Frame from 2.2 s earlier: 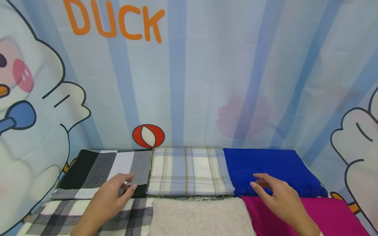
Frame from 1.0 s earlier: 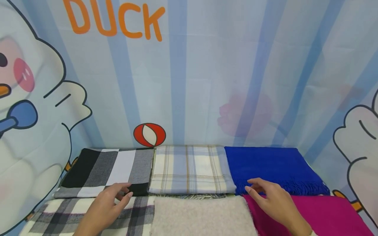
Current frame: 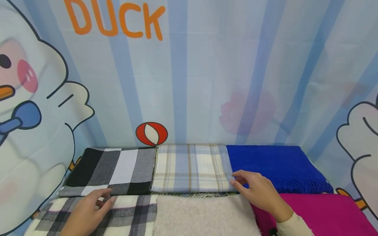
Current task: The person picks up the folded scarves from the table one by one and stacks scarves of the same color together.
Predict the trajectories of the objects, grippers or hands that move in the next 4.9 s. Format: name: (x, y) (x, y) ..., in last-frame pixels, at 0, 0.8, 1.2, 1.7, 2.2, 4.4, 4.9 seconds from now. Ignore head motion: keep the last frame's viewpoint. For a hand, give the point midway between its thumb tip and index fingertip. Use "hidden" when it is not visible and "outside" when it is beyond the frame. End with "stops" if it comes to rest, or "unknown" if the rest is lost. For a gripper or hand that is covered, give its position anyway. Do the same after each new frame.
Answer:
left hand: (119, 189) (105, 194) (99, 197) (93, 200) (87, 202) (64, 218) (68, 217)
right hand: (225, 174) (211, 175) (203, 174) (192, 176) (181, 180) (153, 194) (151, 196)

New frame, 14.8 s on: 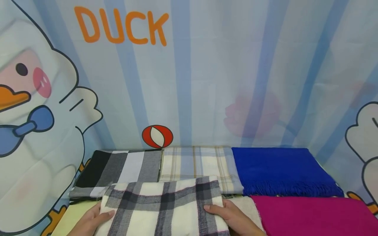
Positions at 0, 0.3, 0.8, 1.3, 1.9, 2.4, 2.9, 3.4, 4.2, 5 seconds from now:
cream and gray plaid fringed scarf: (162, 216) (168, 216) (180, 213) (191, 212) (200, 211) (203, 209) (203, 207) (203, 205) (202, 203) (202, 201)
left hand: (121, 198) (126, 196) (137, 195) (146, 192) (154, 190) (157, 187) (157, 188) (158, 184) (159, 182) (161, 177)
right hand: (202, 197) (207, 196) (218, 193) (230, 190) (235, 190) (242, 190) (238, 187) (239, 187) (238, 184) (238, 180)

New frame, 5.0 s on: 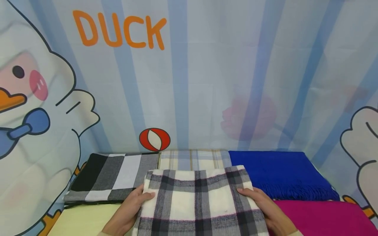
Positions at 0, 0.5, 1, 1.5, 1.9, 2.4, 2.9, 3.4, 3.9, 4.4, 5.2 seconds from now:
cream and gray plaid fringed scarf: (199, 205) (199, 202) (198, 196) (198, 191) (199, 188) (198, 184) (199, 182) (199, 180) (198, 178) (198, 176) (199, 171)
left hand: (158, 181) (158, 178) (158, 172) (160, 168) (161, 166) (162, 163) (163, 162) (163, 159) (163, 158) (163, 156) (164, 153)
right hand: (234, 183) (231, 178) (229, 174) (228, 169) (229, 168) (228, 166) (227, 164) (226, 162) (226, 160) (225, 159) (227, 156)

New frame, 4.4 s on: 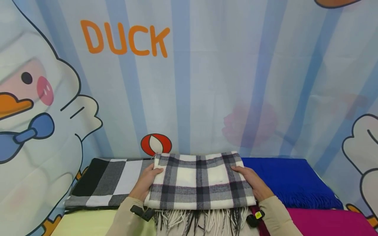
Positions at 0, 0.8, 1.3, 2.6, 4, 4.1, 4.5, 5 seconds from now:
cream and gray plaid fringed scarf: (200, 181) (200, 177) (201, 175) stops
left hand: (164, 161) (166, 158) (166, 156) (167, 153) (168, 165) (168, 165) (166, 167) (166, 170)
right hand: (226, 164) (228, 161) (227, 160) (227, 155) (231, 163) (232, 162) (233, 166) (235, 169)

